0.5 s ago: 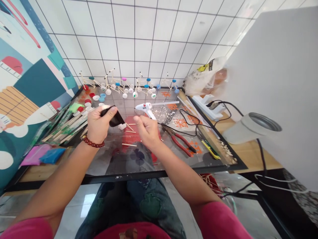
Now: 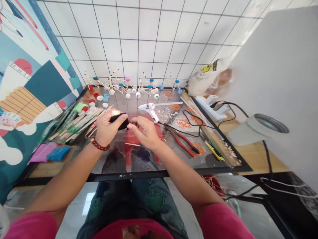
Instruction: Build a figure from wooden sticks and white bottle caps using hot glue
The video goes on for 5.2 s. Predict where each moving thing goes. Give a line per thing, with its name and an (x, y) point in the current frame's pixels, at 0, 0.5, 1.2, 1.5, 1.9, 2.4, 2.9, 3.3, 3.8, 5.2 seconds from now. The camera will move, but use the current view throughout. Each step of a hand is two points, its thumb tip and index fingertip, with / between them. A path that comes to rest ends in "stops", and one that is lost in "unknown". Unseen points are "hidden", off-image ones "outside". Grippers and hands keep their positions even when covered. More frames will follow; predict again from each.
black sheet: (121, 121) (114, 118) (107, 113) (113, 117) (116, 127) (117, 128) (121, 126) (125, 128) (115, 121) (114, 118)
right hand: (128, 124)/(128, 126) (141, 126)/(136, 127) (140, 126)/(134, 126) (141, 123)/(136, 122) (141, 128)/(135, 129) (141, 129)/(135, 131) (131, 124)/(131, 126) (130, 126)/(134, 131) (130, 127)/(133, 133) unknown

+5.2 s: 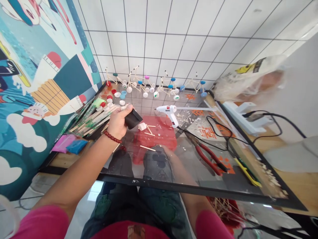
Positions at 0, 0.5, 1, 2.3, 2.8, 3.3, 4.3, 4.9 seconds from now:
black sheet: (133, 119) (134, 121) (139, 127) (151, 127) (147, 129) (147, 122) (147, 134) (145, 128)
left hand: (135, 105)/(131, 107) (137, 107)/(132, 109) (145, 114)/(140, 117) (156, 128)/(156, 122) (158, 128)/(155, 126) (159, 130)/(154, 121) (158, 127)/(152, 127) (151, 120)/(148, 119)

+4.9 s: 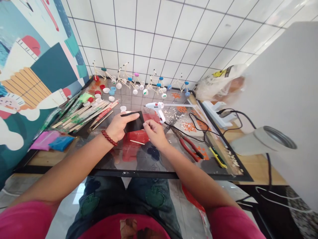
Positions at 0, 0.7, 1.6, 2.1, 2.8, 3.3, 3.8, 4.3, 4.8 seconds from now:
black sheet: (134, 122) (136, 125) (135, 126) (134, 126) (125, 113) (125, 113) (126, 113) (126, 113) (130, 118)
yellow and green snips: (217, 157) (217, 157) (217, 157) (217, 157) (219, 150) (220, 147) (171, 129) (146, 127) (145, 131)
left hand: (141, 114)/(137, 114) (143, 119)/(139, 118) (143, 118)/(139, 119) (144, 119)/(138, 119) (129, 103)/(122, 103) (129, 106)/(124, 105) (131, 106)/(125, 106) (129, 104)/(124, 104) (136, 111)/(134, 112)
right hand: (143, 124)/(144, 129) (143, 122)/(144, 127) (141, 124)/(144, 130) (140, 125)/(142, 130) (206, 148)/(206, 149) (226, 158)/(226, 155) (169, 125)/(157, 130) (149, 123)/(142, 129) (149, 129)/(141, 134)

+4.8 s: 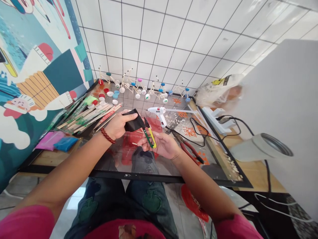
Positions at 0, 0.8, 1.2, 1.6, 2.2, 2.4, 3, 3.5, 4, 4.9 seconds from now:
black sheet: (134, 121) (137, 124) (137, 124) (137, 124) (138, 125) (138, 124) (139, 125) (139, 126) (138, 125) (139, 127)
yellow and green snips: (149, 134) (151, 137) (152, 137) (153, 137) (153, 139) (153, 139) (154, 138) (154, 139) (155, 136) (155, 136)
left hand: (140, 114)/(137, 115) (145, 123)/(144, 120) (146, 126)/(143, 120) (147, 125)/(144, 119) (148, 126)/(145, 120) (147, 125)/(145, 119) (147, 122)/(143, 121) stops
right hand: (152, 133)/(144, 137) (149, 131)/(144, 137) (149, 131)/(145, 137) (149, 131)/(148, 138) (149, 130)/(149, 139) (149, 130)/(149, 139) (150, 131)/(148, 139) (150, 132)/(149, 140) (153, 129)/(147, 137) (153, 129)/(150, 132)

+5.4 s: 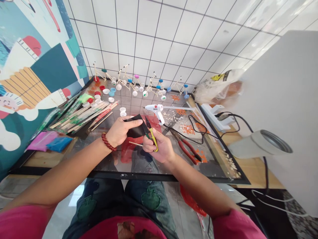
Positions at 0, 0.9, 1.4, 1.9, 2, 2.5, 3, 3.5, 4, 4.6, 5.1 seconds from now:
black sheet: (137, 127) (137, 127) (137, 127) (137, 127) (137, 127) (138, 129) (138, 129) (138, 130) (136, 130) (107, 118) (111, 120)
yellow and green snips: (152, 135) (152, 136) (152, 137) (152, 137) (152, 137) (152, 137) (151, 136) (151, 137) (153, 127) (149, 129) (145, 131)
left hand: (144, 121)/(142, 120) (145, 122)/(142, 122) (145, 123)/(142, 122) (145, 124)/(144, 120) (145, 123)/(143, 121) (145, 121)/(144, 121) (145, 122)/(144, 122) (146, 123)/(144, 124) (146, 122)/(141, 122) (119, 117)/(114, 110) (109, 101)/(106, 98)
right hand: (149, 127)/(148, 134) (149, 128)/(148, 132) (149, 129)/(148, 134) (149, 129)/(148, 134) (149, 129)/(147, 133) (151, 129)/(146, 132) (150, 129)/(150, 136) (150, 130)/(152, 135) (144, 133)/(149, 132) (140, 135)/(145, 137) (138, 138)/(142, 139)

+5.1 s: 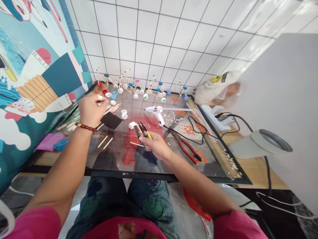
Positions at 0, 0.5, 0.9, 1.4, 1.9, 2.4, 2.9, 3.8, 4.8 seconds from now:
yellow and green snips: (146, 132) (150, 128) (150, 151) (147, 155) (146, 154) (150, 154) (150, 154) (150, 154) hidden
narrow black strip: (138, 132) (141, 126) (121, 109) (114, 107) (117, 112) (121, 123) (120, 124) hidden (111, 107)
short wooden stick: hidden hidden (141, 125) (141, 125) (141, 125) (141, 125) (148, 127) hidden (147, 127)
left hand: (112, 104)/(109, 102) (143, 121)/(139, 122) (124, 108)/(122, 106) (117, 103)/(115, 103) (120, 113)/(121, 113) (122, 124)/(122, 126) (120, 126)/(118, 128) (114, 123)/(116, 123) (115, 109)/(116, 108)
right hand: (138, 138)/(143, 139) (144, 130)/(147, 134) (146, 157)/(145, 151) (149, 161)/(147, 156) (144, 160)/(146, 156) (148, 124)/(144, 124) (152, 129)/(151, 129) (138, 136)/(137, 138) (111, 131)/(112, 132)

